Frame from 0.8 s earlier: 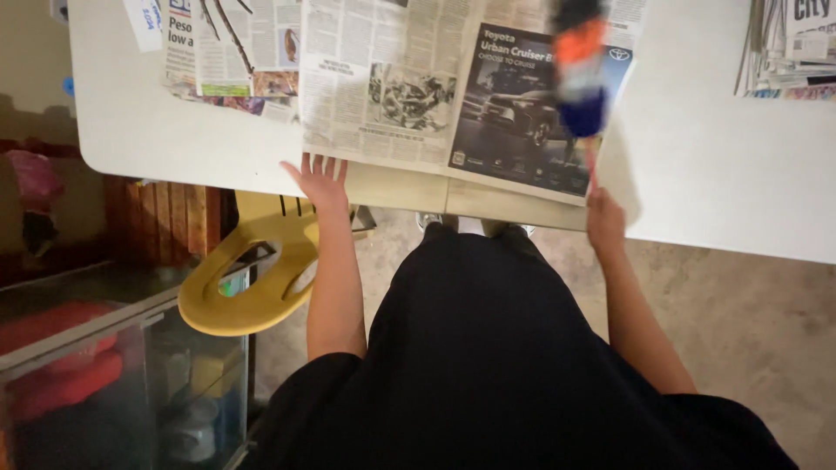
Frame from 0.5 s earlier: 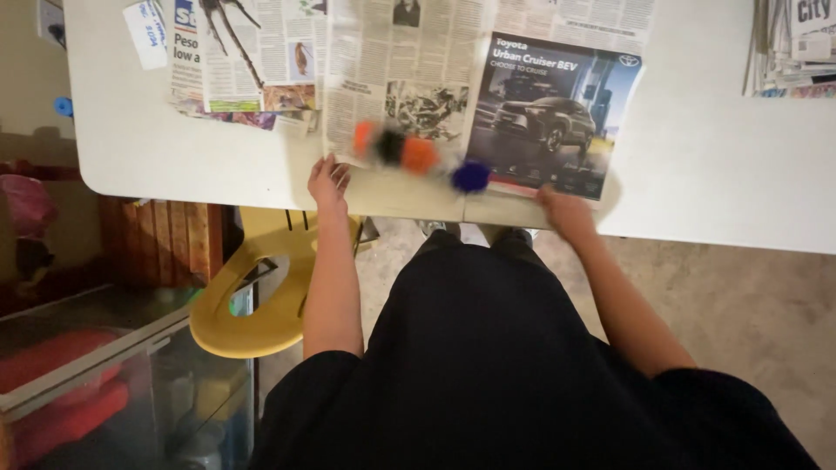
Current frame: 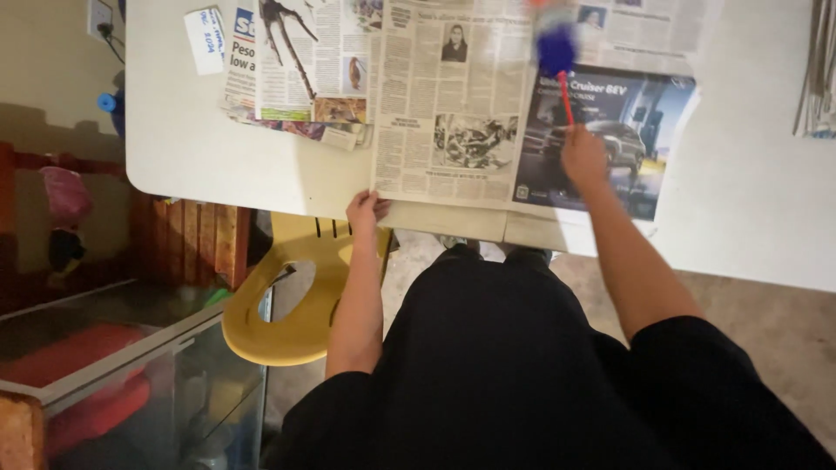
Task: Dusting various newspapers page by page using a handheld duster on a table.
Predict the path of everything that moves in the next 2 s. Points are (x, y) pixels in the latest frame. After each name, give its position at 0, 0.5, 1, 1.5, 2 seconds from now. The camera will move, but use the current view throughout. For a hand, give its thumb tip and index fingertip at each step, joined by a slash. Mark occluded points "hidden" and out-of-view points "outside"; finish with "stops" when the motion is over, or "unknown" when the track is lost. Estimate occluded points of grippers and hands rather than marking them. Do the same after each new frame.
multicolored duster with red handle: (554, 29) (431, 57) (671, 50) (599, 85) (648, 159)
left hand: (374, 191)/(375, 189) (375, 191)/(377, 191) (379, 192)/(372, 191) (518, 208)/(521, 187) (517, 198)/(512, 186)
right hand: (563, 131)/(567, 137) (515, 118)/(519, 118) (633, 150)/(625, 157) (652, 168)/(651, 174) (682, 253)/(679, 254)

